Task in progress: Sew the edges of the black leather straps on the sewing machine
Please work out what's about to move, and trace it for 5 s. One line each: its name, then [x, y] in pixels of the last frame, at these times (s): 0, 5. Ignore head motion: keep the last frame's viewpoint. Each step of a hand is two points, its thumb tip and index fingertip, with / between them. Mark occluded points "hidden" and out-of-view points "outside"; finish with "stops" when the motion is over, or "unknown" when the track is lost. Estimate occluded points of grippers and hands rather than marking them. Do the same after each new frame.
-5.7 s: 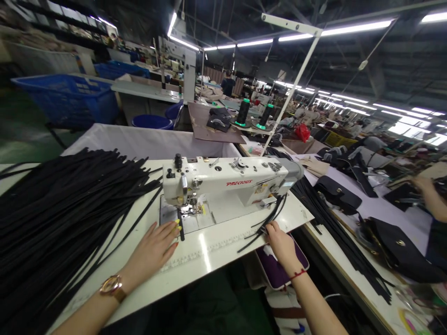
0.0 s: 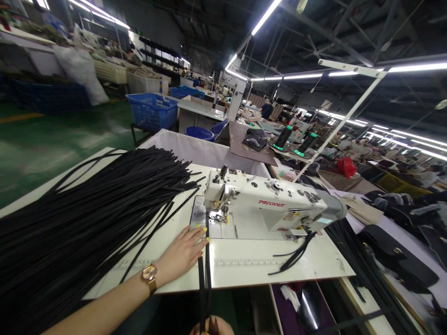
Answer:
black leather strap: [208, 265] [208, 229]

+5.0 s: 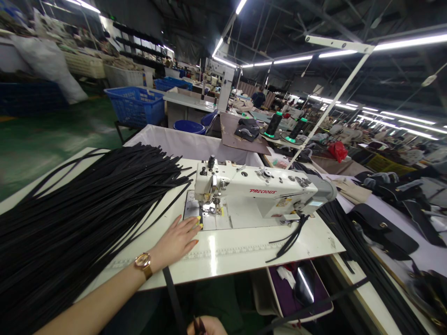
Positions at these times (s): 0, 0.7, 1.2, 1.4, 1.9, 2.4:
black leather strap: [201, 221] [202, 211] hidden hidden hidden hidden
black leather strap: hidden hidden hidden [206, 261] [202, 246] [201, 248]
small thread snips: hidden hidden hidden [216, 270] [206, 239] [205, 237]
left hand: [197, 240]/[202, 228] [198, 232]/[203, 220] [198, 232]/[203, 219] [196, 227]/[202, 218] stops

